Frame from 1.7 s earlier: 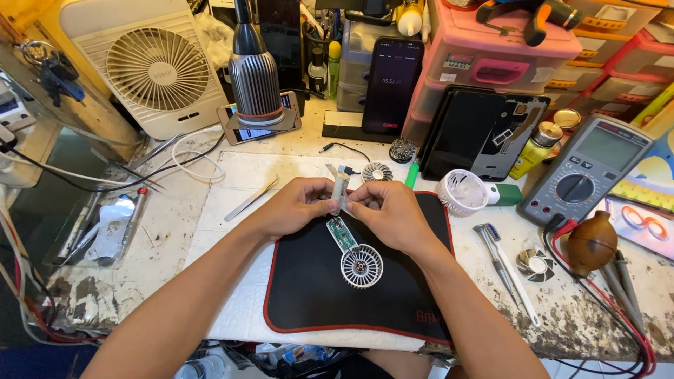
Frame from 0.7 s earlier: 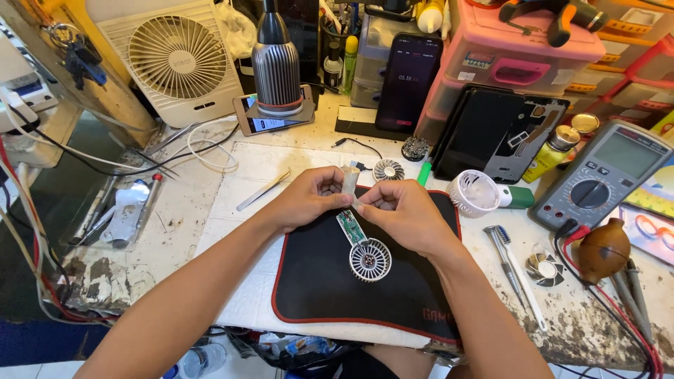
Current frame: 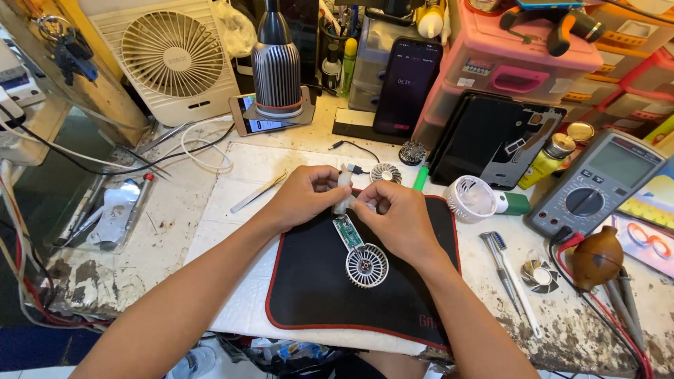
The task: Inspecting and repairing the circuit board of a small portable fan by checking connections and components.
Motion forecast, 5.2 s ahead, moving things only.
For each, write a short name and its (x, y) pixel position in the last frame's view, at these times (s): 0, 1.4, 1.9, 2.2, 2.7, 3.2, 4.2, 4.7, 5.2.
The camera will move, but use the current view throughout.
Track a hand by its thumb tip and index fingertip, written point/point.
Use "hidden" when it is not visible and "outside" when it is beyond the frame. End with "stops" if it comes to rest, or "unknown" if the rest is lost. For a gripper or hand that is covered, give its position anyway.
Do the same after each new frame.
strip of masking tape: (350, 203) (350, 199) (351, 202) (359, 194) (360, 203) (362, 209) (369, 213) (375, 214) (381, 201)
right hand: (358, 208)/(359, 206) (358, 211)/(358, 209) (361, 218)/(361, 214) (370, 205)/(371, 204) (368, 210)/(369, 209) (363, 214)/(367, 210) (364, 217)/(368, 210) (379, 220)/(385, 215) (383, 204)/(385, 194)

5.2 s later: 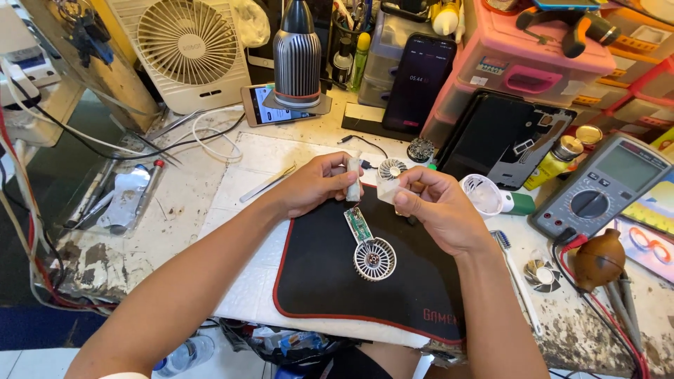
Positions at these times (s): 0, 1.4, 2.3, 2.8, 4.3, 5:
tape-wrapped green cylindrical battery: (354, 179) (352, 179) (354, 179) (353, 176) (350, 172) (345, 169)
strip of masking tape: (392, 193) (423, 256) (431, 254) (421, 255) stops
left hand: (360, 175)/(359, 176) (357, 175)/(359, 175) (358, 176)/(361, 175) (352, 173)/(370, 166) (353, 165)/(351, 157) (346, 159)/(347, 153)
right hand: (393, 196)/(395, 187) (417, 249)/(417, 254) (431, 246)/(431, 231) (370, 165)/(365, 161) (378, 161)/(373, 169) (381, 167)/(379, 173)

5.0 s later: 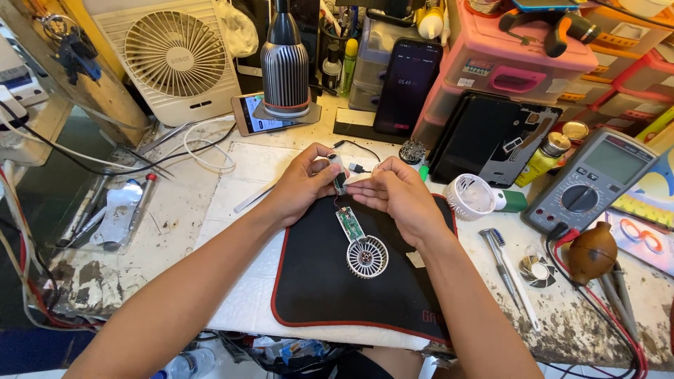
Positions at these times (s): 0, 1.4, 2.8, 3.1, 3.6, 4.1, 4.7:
white mini fan body with circuit board: (361, 245) (360, 244) (353, 233) stops
strip of masking tape: (359, 177) (362, 193) (384, 231) (438, 229) (437, 250) (421, 256) hidden
left hand: (339, 165)/(339, 159) (332, 160)/(334, 164) (330, 160)/(324, 168) (331, 159)/(322, 166) (335, 161)/(326, 167) (336, 161)/(333, 163) (353, 178)/(347, 164)
right hand: (374, 172)/(372, 178) (378, 199)/(379, 205) (404, 240)/(396, 252) (445, 250)/(441, 256) (436, 260)/(436, 257) (423, 253)/(422, 258) (365, 170)/(359, 157)

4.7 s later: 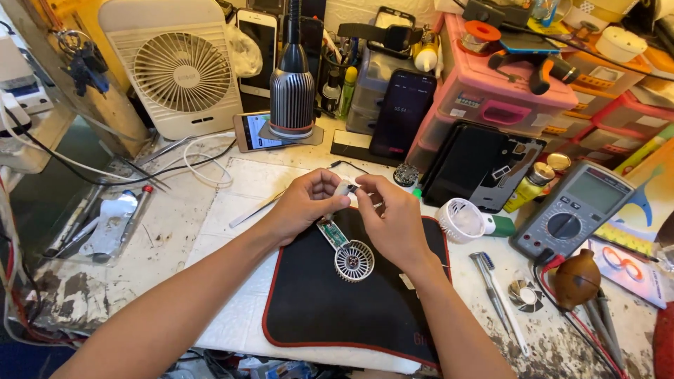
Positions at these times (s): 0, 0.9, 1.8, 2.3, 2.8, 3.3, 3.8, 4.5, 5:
tape-wrapped green cylindrical battery: (342, 194) (347, 195) (347, 197) (352, 195) (353, 195) (354, 194) (356, 193) (351, 195) (341, 192)
right hand: (362, 194)/(357, 180) (362, 198)/(361, 187) (359, 193)/(360, 197) (374, 192)/(370, 192) (374, 189)/(372, 188) (371, 190)/(370, 193) (386, 188)/(379, 188) (390, 187)/(387, 187) (382, 187)/(380, 189)

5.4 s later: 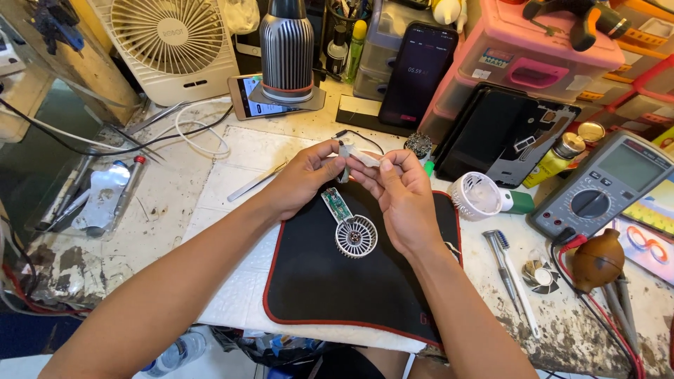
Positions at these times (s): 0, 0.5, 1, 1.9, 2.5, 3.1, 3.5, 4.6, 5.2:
tape-wrapped green cylindrical battery: (344, 162) (338, 155) (341, 155) (338, 158) (338, 158) (326, 147) (334, 151) stops
white mini fan body with circuit board: (349, 226) (348, 223) (334, 222) stops
long strip of masking tape: (363, 158) (361, 163) (360, 174) (355, 204) (351, 205) (346, 187) (342, 172) (334, 186) (339, 186)
left hand: (345, 157)/(353, 158) (336, 147)/(354, 147) (337, 149)/(354, 150) (338, 152)/(350, 162) (336, 151)/(349, 161) (331, 137)/(337, 151) (337, 140)/(338, 154) (339, 143)/(339, 160) (341, 142)/(336, 160)
right hand: (385, 159)/(382, 162) (386, 166)/(380, 167) (385, 185)/(379, 185) (382, 232)/(375, 231) (373, 235)/(368, 233) (429, 179)/(419, 177) (342, 177)/(346, 168) (344, 187)/(350, 197) (344, 192)/(348, 199)

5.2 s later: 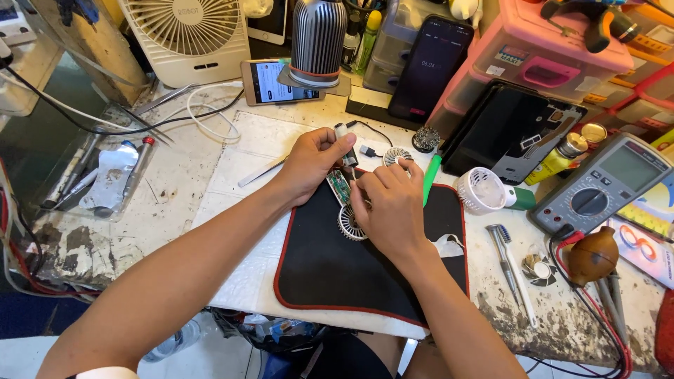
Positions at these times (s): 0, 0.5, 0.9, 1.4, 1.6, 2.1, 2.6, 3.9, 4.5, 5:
tape-wrapped green cylindrical battery: (347, 145) (345, 146) (344, 143) (341, 140) (348, 145) (349, 146) (353, 150) (352, 155) (358, 159) (360, 156)
white mini fan body with circuit board: (349, 211) (349, 211) (349, 211) (349, 211) (349, 211) (355, 210) (355, 212) (356, 214) (360, 218) (357, 227)
long strip of masking tape: (352, 176) (347, 176) (348, 172) (360, 165) (370, 169) (360, 159) (357, 167) (363, 186) (382, 189) (385, 169)
left hand: (355, 132)/(348, 150) (354, 133)/(347, 149) (349, 128)/(346, 146) (341, 128)/(348, 132) (349, 136)/(358, 133) (354, 144)/(354, 122) (353, 148)/(356, 139) (356, 155)/(364, 141) (358, 158)/(370, 146) (364, 159)/(369, 138)
right hand: (356, 182)/(361, 189) (351, 186)/(356, 196) (352, 181)/(355, 186) (372, 167)/(395, 143) (358, 171)/(366, 159) (360, 170)/(363, 171) (362, 173)/(365, 178) (369, 178)/(370, 185) (382, 183)/(388, 154) (354, 180)/(372, 146)

